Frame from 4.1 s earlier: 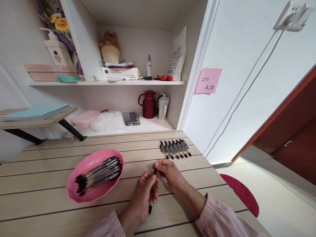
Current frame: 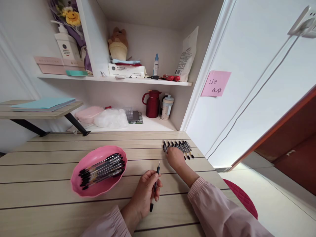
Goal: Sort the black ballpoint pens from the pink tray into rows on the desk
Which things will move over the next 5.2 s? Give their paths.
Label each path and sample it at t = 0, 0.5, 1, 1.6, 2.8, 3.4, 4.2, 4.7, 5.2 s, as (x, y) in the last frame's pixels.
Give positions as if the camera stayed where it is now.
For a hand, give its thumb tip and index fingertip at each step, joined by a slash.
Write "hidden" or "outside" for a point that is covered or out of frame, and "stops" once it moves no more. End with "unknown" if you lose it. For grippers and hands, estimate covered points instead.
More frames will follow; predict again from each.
black ballpoint pen: (155, 188) (155, 187) (156, 186) (159, 152) (163, 149) stops
left hand: (159, 174)/(160, 177) (159, 174)/(160, 177) (160, 174)/(160, 176) (160, 144)/(158, 144) (164, 143)/(161, 142) (162, 141)/(159, 140) (104, 166)/(106, 161) (97, 162)/(96, 169) (124, 164)/(122, 161)
right hand: (168, 154)/(168, 155) (171, 156)/(171, 157) (169, 166)/(169, 170) (166, 183)/(166, 186) (168, 182)/(167, 185) (168, 182)/(167, 184) (166, 182)/(166, 187) (165, 182)/(166, 188) (163, 174)/(164, 182)

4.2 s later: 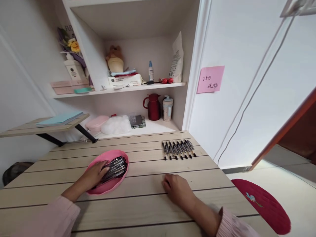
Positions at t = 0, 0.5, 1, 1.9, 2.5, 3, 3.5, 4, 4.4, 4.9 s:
black ballpoint pen: hidden hidden (120, 164) (154, 170) (153, 171) (152, 171) (152, 170) (153, 172) stops
black pen cap: hidden hidden (127, 150) (156, 156) stops
left hand: (109, 168)/(111, 165) (102, 166)/(102, 171) (123, 165)/(122, 163) (158, 167)/(157, 170) (156, 166)/(158, 169) stops
right hand: (166, 182)/(167, 186) (165, 181)/(167, 188) (161, 174)/(163, 181) (156, 155)/(159, 160) (156, 157)/(157, 161) (154, 159)/(154, 160) (154, 158)/(156, 159) (154, 158)/(156, 160) (155, 157)/(157, 162) (155, 158)/(157, 163)

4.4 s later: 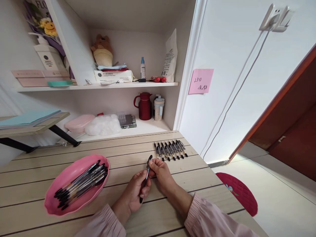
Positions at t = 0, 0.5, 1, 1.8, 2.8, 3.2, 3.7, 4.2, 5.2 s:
black pen cap: (150, 161) (150, 161) (153, 159) (152, 147) (153, 151) stops
right hand: (149, 161)/(150, 167) (149, 162)/(151, 168) (155, 157)/(151, 157) (151, 150)/(152, 148) (153, 152)/(154, 148) (154, 151)/(155, 148) (150, 148)/(153, 151) (144, 157)/(148, 165) (146, 157)/(145, 163)

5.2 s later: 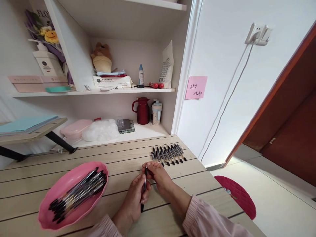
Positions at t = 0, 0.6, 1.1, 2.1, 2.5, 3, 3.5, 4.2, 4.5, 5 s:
black ballpoint pen: (144, 188) (145, 188) (145, 189) (144, 188) (144, 188) (143, 187) (148, 159) (151, 156) stops
left hand: (147, 175)/(150, 180) (147, 176)/(149, 180) (147, 176)/(150, 179) (145, 176)/(149, 178) (145, 176)/(149, 177) (145, 177)/(149, 176) (150, 153)/(149, 153) (151, 150)/(149, 149) (151, 151)/(148, 150) (96, 169)/(97, 162)
right hand: (147, 163)/(146, 169) (147, 163)/(147, 168) (153, 156)/(152, 157) (156, 163)/(155, 165) (159, 163)/(158, 164) (157, 166)/(158, 168) (159, 196)/(160, 199) (162, 197)/(160, 197) (161, 196)/(159, 196) (161, 196)/(161, 198)

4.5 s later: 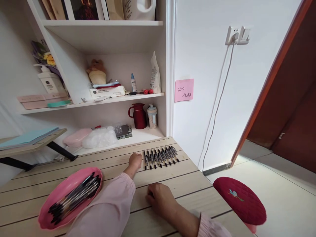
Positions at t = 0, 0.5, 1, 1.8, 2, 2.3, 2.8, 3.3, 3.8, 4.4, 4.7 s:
left hand: (144, 155)/(142, 154) (90, 174)/(92, 168) (114, 180)/(119, 177) (142, 181)/(144, 173) stops
right hand: (150, 197)/(149, 198) (150, 197)/(150, 200) (150, 190)/(150, 192) (154, 178)/(153, 177) (159, 181)/(156, 175) (160, 179)/(156, 173) (160, 178)/(158, 175) (164, 174)/(163, 174) (165, 177)/(164, 174) (171, 177)/(169, 173) (171, 176)/(169, 173)

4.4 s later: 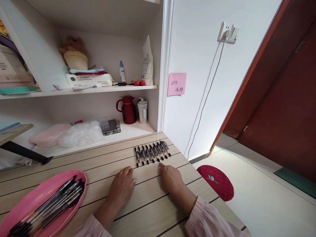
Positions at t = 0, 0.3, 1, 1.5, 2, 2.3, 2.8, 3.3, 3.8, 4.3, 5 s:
right hand: (164, 173)/(161, 169) (163, 172)/(161, 169) (167, 168)/(165, 167) (170, 167)/(168, 167) (173, 165)/(169, 165) (178, 165)/(174, 165) (171, 164)/(169, 166) (167, 164)/(166, 168) (165, 164)/(165, 168) (162, 165)/(161, 169) (157, 169)/(157, 172)

